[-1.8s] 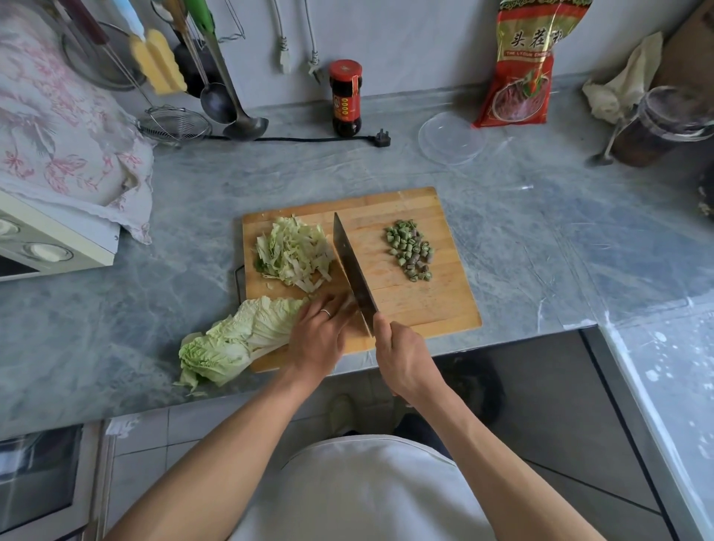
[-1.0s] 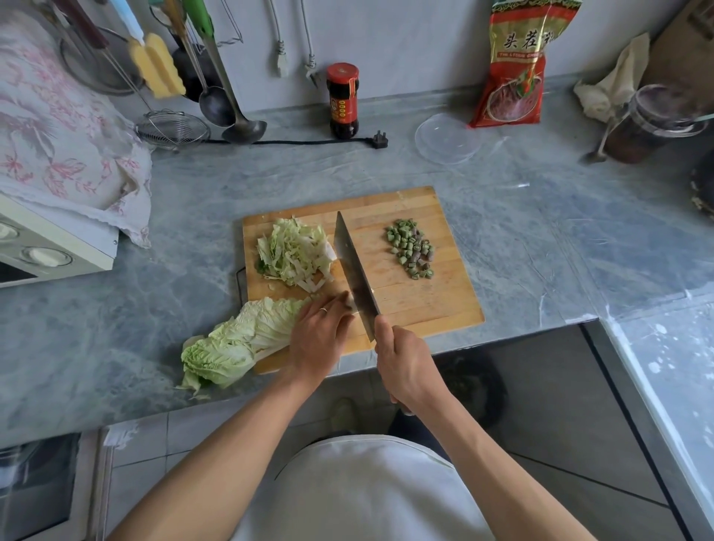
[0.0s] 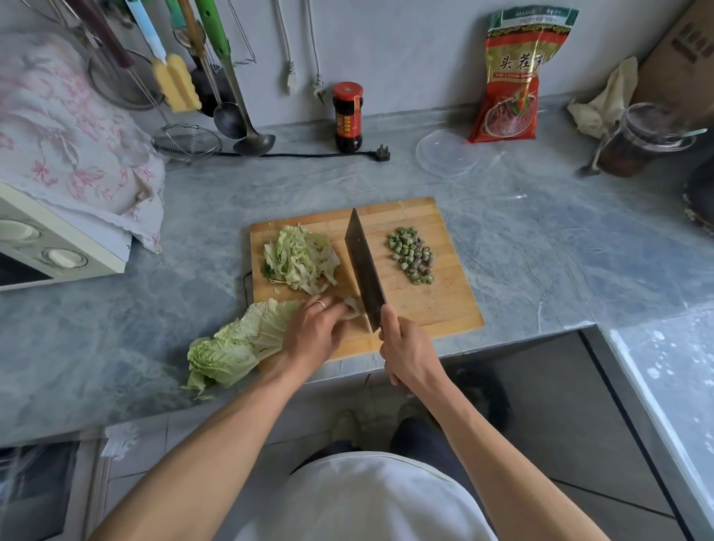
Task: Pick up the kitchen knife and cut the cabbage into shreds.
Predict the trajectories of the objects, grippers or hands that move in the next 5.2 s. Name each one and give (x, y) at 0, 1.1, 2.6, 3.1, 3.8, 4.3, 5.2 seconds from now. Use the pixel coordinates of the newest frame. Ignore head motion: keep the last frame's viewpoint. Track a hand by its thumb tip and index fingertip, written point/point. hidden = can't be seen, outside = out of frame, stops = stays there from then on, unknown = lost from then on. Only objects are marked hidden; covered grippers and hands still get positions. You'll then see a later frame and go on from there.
left hand: (341, 323)/(350, 316) (358, 320)/(363, 312) (355, 318)/(358, 316) (355, 319)/(360, 318) (344, 322)/(350, 312) (344, 322)/(351, 313) (339, 325)/(352, 318)
right hand: (386, 303)/(381, 344) (382, 307)/(379, 339) (380, 314)/(381, 352) (381, 299)/(367, 339) (380, 310)/(375, 352) (382, 304)/(372, 348) (362, 309)/(351, 347)

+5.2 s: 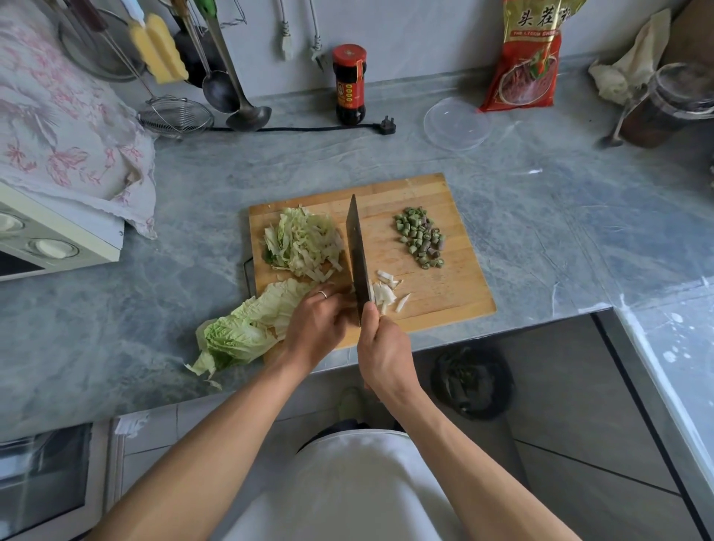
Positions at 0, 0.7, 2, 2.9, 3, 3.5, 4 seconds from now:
kitchen cleaver: (359, 258) (399, 246) (381, 263) (365, 264) (364, 264) (359, 262) (369, 264)
left hand: (345, 313)/(358, 306) (359, 299)/(361, 286) (362, 304)/(359, 294) (357, 307)/(361, 302) (359, 307)/(363, 301) (354, 308)/(368, 304) (347, 311)/(360, 296)
right hand: (370, 299)/(359, 339) (416, 287)/(398, 328) (403, 302)/(400, 347) (381, 311)/(383, 356) (379, 310)/(384, 354) (370, 311)/(372, 348) (387, 303)/(387, 352)

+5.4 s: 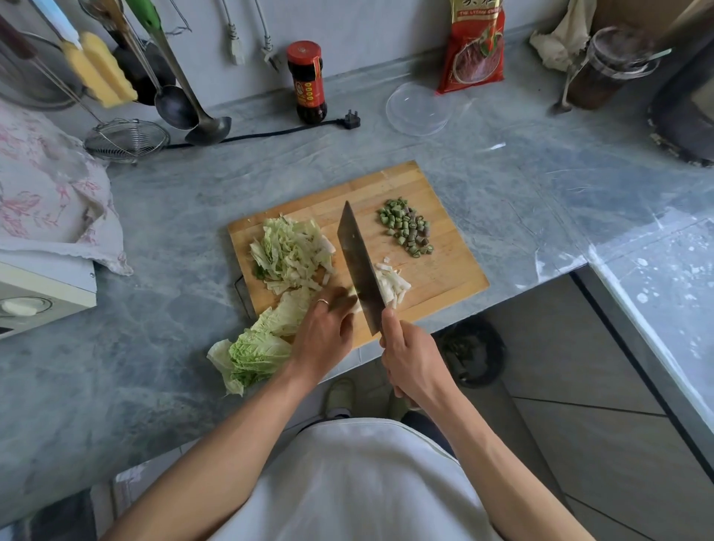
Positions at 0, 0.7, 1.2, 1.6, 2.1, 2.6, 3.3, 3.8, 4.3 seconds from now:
kitchen cleaver: (361, 268) (369, 258) (360, 273) (353, 270) (358, 272) (347, 275) (368, 254) (385, 250) (380, 272)
left hand: (345, 313)/(355, 300) (348, 313)/(354, 306) (341, 318)/(343, 301) (350, 316)/(356, 308) (336, 322)/(344, 303) (342, 320)/(344, 320) (343, 316)/(338, 306) (343, 310)/(335, 293) (345, 320)/(335, 305)
right hand: (385, 307)/(386, 351) (384, 296)/(378, 341) (382, 317)/(386, 362) (369, 314)/(367, 355) (373, 316)/(367, 357) (359, 323)/(355, 366) (383, 292)/(366, 331) (409, 294)/(402, 337) (411, 303)/(402, 346)

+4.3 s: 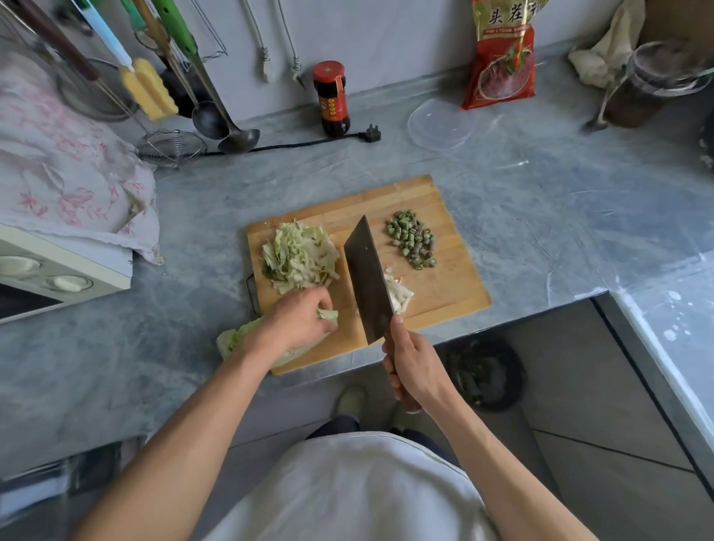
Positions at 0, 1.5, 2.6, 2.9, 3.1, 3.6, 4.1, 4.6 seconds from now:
kitchen cleaver: (369, 280) (365, 278) (351, 276) (349, 279) (346, 278) (360, 272) (343, 285) (346, 270)
napa cabbage leaves: (270, 337) (292, 320) stops
left hand: (337, 323)/(330, 309) (346, 320)/(352, 298) stops
right hand: (395, 313)/(384, 354) (385, 317)/(386, 364) (362, 315)/(364, 359) (360, 319)/(359, 359) (359, 321)/(360, 362) (366, 313)/(359, 357) (354, 329)/(356, 365) (353, 308)/(342, 347)

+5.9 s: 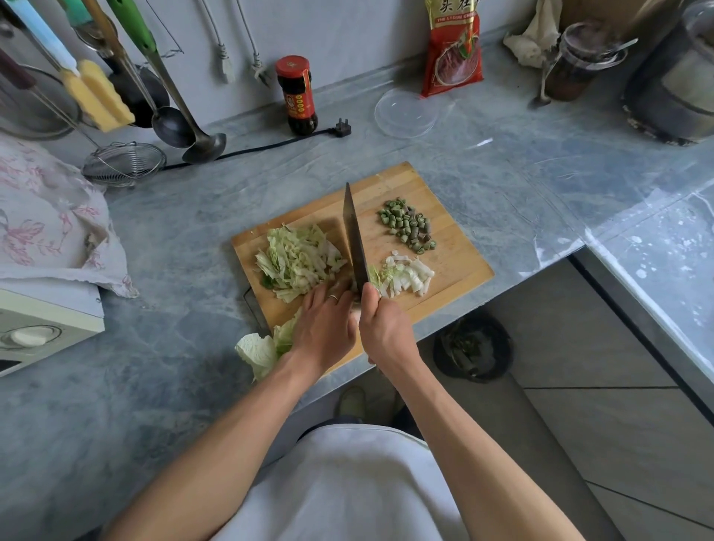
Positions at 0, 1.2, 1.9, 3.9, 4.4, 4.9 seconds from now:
kitchen cleaver: (356, 243) (420, 217) (460, 211) (450, 201) (441, 199) (434, 199)
napa cabbage leaves: (287, 332) (318, 337) stops
white cabbage stem slices: (403, 274) (403, 272) (418, 268) (344, 244) stops
left hand: (350, 312)/(354, 293) (394, 276)/(374, 260) (419, 277)/(405, 257) (413, 297)/(413, 282) (392, 286)/(391, 275) (373, 285)/(369, 275)
right hand: (366, 281)/(364, 323) (445, 258)/(447, 302) (495, 243)/(494, 283) (484, 236)/(482, 276) (474, 231)/(472, 276) (469, 235)/(461, 273)

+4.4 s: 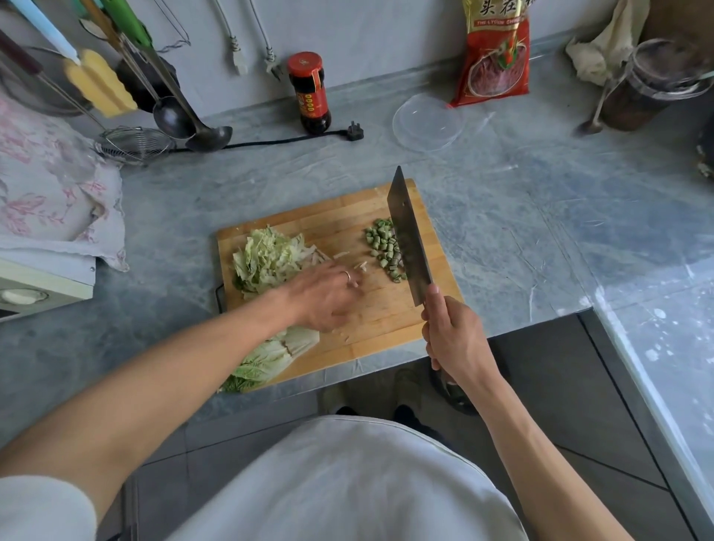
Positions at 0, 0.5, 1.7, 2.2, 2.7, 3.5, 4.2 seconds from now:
kitchen cleaver: (409, 238) (403, 236) (400, 228) (399, 233) (393, 238) (354, 250) (355, 284)
napa cabbage leaves: (268, 356) (268, 356) (268, 356) (268, 356) (268, 356) (253, 341) (264, 347)
left hand: (354, 312)/(360, 299) (335, 308)/(337, 295) (344, 270)/(365, 265) (331, 314)/(327, 308) (336, 277)/(353, 266) (315, 340)/(307, 322) (322, 347)/(316, 333)
right hand: (433, 281)/(428, 325) (426, 285)/(419, 318) (422, 277)/(414, 315) (421, 282)/(413, 317) (414, 285)/(407, 321) (381, 294)/(381, 329) (384, 323)/(385, 365)

